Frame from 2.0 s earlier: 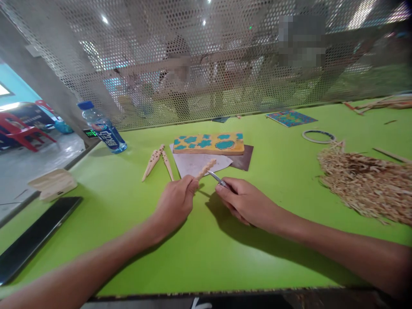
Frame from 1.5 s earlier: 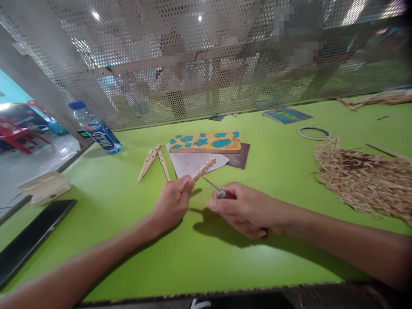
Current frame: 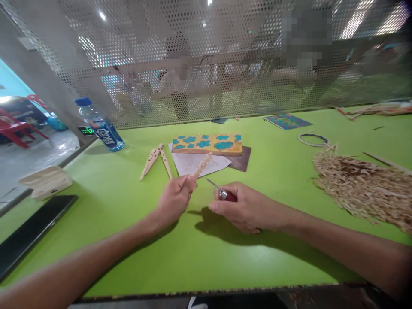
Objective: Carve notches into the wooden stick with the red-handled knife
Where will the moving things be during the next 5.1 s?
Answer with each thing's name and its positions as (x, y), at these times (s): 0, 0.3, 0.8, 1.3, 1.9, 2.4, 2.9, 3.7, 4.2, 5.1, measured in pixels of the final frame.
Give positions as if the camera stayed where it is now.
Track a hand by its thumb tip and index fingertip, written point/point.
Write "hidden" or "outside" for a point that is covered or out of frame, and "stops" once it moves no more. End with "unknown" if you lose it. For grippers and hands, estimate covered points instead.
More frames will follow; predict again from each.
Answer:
red-handled knife: (224, 195) (226, 183) (226, 187) (227, 184) (227, 186) (229, 184) (230, 186) (226, 183) (227, 184) (229, 183)
left hand: (195, 176)/(189, 194) (199, 180)/(192, 199) (197, 185)/(192, 199) (198, 181)/(191, 199) (198, 185)/(192, 199) (200, 181)/(192, 200) (198, 186)/(194, 200) (200, 178)/(191, 198) (201, 181)/(192, 200) (199, 181)/(192, 200)
right hand: (208, 208)/(225, 208) (214, 188)/(233, 194) (211, 195)/(229, 200) (210, 195)/(227, 200) (217, 192)/(233, 198) (218, 189)/(233, 196) (226, 189)/(231, 196) (212, 187)/(228, 195) (218, 187)/(229, 195) (220, 186)/(232, 195)

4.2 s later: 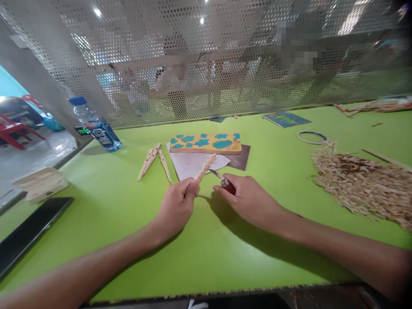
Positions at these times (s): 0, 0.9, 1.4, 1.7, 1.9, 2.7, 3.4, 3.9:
notched wooden stick: (201, 174) (201, 175) (200, 173) (203, 178) (197, 170) (197, 171) (193, 188) (192, 188)
red-handled knife: (226, 184) (229, 183) (235, 168) (233, 172) (231, 167) (220, 176) (216, 190) (218, 191)
left hand: (200, 180)/(191, 200) (198, 181)/(191, 200) (199, 181)/(192, 199) (201, 184)/(196, 201) (196, 177)/(197, 191) (193, 171)/(197, 187) (192, 186)/(185, 201) (192, 188)/(180, 201)
right hand: (217, 187)/(228, 194) (219, 186)/(231, 195) (220, 172)/(231, 181) (219, 176)/(221, 178) (222, 172)/(228, 178) (222, 182)/(217, 180) (233, 196)/(216, 187) (230, 198)/(211, 188)

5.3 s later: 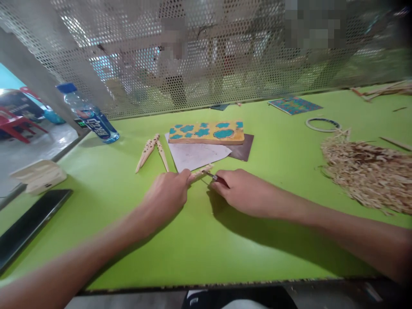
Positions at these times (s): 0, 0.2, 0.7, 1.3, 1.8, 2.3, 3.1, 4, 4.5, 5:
notched wooden stick: (194, 176) (195, 170) (198, 177) (184, 167) (185, 166) (187, 168) (180, 167) stops
red-handled knife: (218, 179) (219, 176) (223, 177) (211, 197) (212, 197) (213, 199) (222, 195) (214, 197) (212, 197) (216, 200)
left hand: (191, 177)/(186, 187) (193, 171)/(191, 183) (198, 177)/(191, 191) (189, 158)/(188, 159) (192, 163)/(189, 157) (195, 170)/(191, 167) (194, 165)/(181, 164) (192, 165)/(184, 166) stops
right hand: (214, 182)/(222, 194) (215, 182)/(219, 188) (234, 187)/(219, 181) (202, 203)/(211, 213) (212, 201)/(215, 208) (207, 201)/(215, 218) (217, 198)/(228, 210) (209, 200)/(219, 216) (208, 201)/(216, 214) (213, 204)/(220, 214)

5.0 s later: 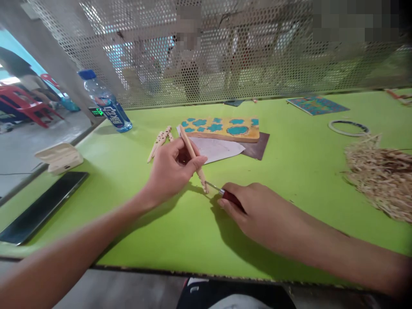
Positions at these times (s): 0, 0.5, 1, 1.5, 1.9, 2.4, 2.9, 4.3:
red-handled knife: (226, 195) (229, 200) (226, 190) (221, 190) (224, 188) (219, 185) (226, 189) (220, 186)
left hand: (207, 159)/(198, 159) (208, 163)/(199, 161) (207, 164)/(200, 167) (208, 156)/(201, 156) (210, 156)/(201, 154) (209, 154)/(201, 152) (213, 156)/(204, 155) (211, 154)/(201, 152)
right hand: (224, 199)/(230, 209) (224, 204)/(233, 215) (222, 195)/(231, 212) (233, 202)/(225, 202) (220, 194)/(224, 205) (233, 198)/(225, 194) (228, 193)/(230, 199) (237, 196)/(226, 195)

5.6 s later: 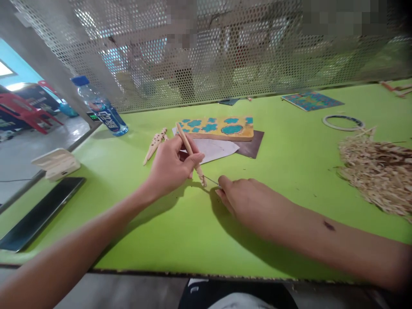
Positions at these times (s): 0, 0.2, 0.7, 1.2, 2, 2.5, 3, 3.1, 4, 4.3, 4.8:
notched wooden stick: (191, 155) (190, 156) (187, 157) (184, 158) (182, 160) (182, 159) (183, 160) (183, 159) (186, 157) (196, 173) (198, 173)
red-handled knife: (220, 186) (220, 186) (216, 186) (217, 188) (216, 187) (216, 190) (215, 189) (216, 190) (229, 170) stops
left hand: (206, 155)/(196, 154) (204, 156)/(196, 155) (201, 157)/(191, 157) (199, 159)/(190, 159) (196, 158)/(186, 159) (198, 159)/(188, 160) (198, 160)/(190, 162) (198, 160)/(190, 162) (191, 153)/(192, 155) (201, 175)/(202, 170) (203, 171)/(196, 180)
right hand: (223, 193)/(225, 197) (217, 189)/(225, 201) (220, 195)/(220, 199) (215, 191)/(219, 200) (212, 191)/(217, 204) (210, 194)/(218, 207) (215, 195)/(218, 203) (211, 195)/(219, 206) (223, 175)/(232, 183) (221, 175)/(227, 185) (227, 170)/(233, 183)

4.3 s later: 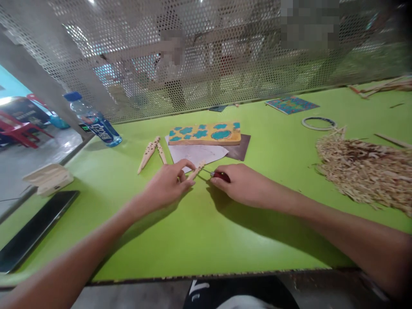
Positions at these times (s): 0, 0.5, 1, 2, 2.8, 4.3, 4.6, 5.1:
notched wooden stick: (189, 179) (191, 178) (192, 177) (193, 170) (196, 171) (194, 174) (194, 167) (193, 167)
left hand: (194, 180)/(195, 175) (196, 176)/(190, 185) (195, 177)/(184, 189) (193, 175)/(188, 185) (195, 175)/(188, 188) (192, 177)/(188, 187) (194, 171)/(191, 183) (193, 172)/(187, 185)
right hand: (213, 179)/(219, 188) (218, 174)/(224, 186) (217, 180)/(220, 185) (216, 172)/(221, 185) (222, 171)/(224, 180) (214, 173)/(219, 184) (219, 175)/(218, 177) (213, 171)/(219, 183)

